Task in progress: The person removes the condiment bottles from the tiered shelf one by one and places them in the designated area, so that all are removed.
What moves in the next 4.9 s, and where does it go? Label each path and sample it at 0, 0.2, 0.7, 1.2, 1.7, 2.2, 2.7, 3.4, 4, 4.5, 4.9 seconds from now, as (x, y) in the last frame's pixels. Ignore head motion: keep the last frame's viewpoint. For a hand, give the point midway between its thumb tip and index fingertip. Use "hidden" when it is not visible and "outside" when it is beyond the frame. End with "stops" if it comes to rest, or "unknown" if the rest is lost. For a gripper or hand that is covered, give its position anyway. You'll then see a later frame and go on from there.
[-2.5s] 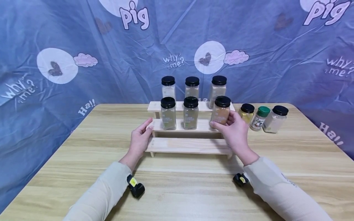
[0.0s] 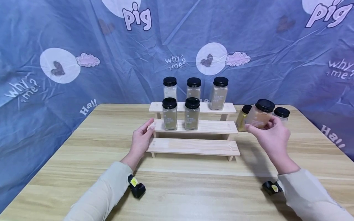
black-lidded jar of orange-brown spice: (259, 115) (259, 118) (256, 122) (253, 125) (252, 128) (251, 129) stops
right hand: (260, 122) (260, 124) (258, 128) (256, 132) (255, 133) (255, 134) (256, 129) (261, 111) (247, 107) (227, 110) (210, 113)

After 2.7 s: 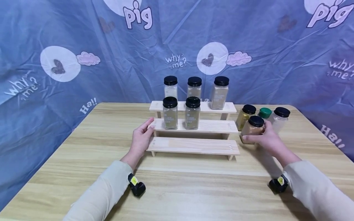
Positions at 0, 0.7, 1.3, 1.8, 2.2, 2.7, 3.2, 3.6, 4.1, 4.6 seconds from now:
black-lidded jar of olive-brown spice: (192, 113) (192, 113) (192, 113) (192, 113) (192, 113) (192, 113) (192, 113) (192, 113) (196, 110) (206, 106)
right hand: (256, 129) (262, 111) (247, 107) (228, 110) (211, 113) (197, 113) (194, 115) (194, 115) (197, 113) (207, 108)

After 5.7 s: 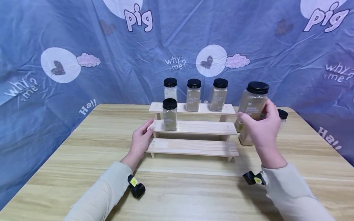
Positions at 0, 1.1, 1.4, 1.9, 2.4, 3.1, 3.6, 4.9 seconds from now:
black-lidded jar of olive-brown spice: (252, 105) (287, 114) (282, 118) (277, 125) (272, 130) (268, 132) stops
right hand: (252, 105) (288, 116) (284, 120) (278, 130) (273, 134) (271, 136) (272, 136) (271, 108)

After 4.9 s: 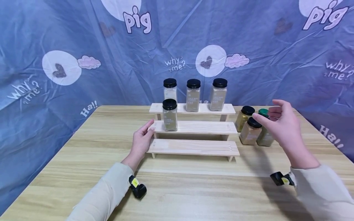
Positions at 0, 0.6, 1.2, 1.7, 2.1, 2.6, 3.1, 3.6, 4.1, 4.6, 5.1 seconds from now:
black-lidded jar of khaki spice: (170, 115) (170, 115) (170, 115) (170, 115) (170, 115) (170, 115) (170, 115) (170, 115) (173, 113) (188, 106) (208, 101)
right hand: (271, 107) (243, 107) (210, 118) (189, 121) (181, 117) (175, 116) (172, 116) (171, 117) (174, 114) (188, 106) (209, 100)

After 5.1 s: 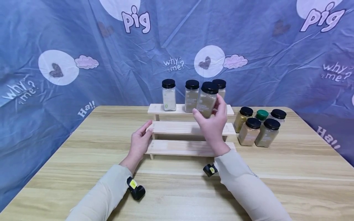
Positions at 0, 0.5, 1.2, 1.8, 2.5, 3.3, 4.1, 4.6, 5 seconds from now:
black-lidded jar of khaki spice: (206, 101) (231, 100) (269, 104) (300, 109) (304, 119) (294, 126) (286, 133) stops
right hand: (208, 101) (233, 99) (272, 102) (302, 108) (307, 119) (294, 130) (287, 137) stops

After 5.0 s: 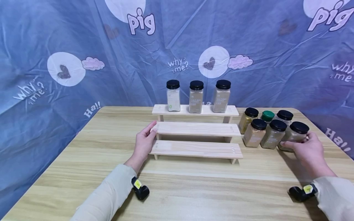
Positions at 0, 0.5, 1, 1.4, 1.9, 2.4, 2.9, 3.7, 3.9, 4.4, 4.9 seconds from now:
right hand: (295, 141) (294, 141) (311, 122) (306, 107) (275, 97) (247, 95) (230, 96) (223, 94) (223, 95) (223, 95) (226, 96)

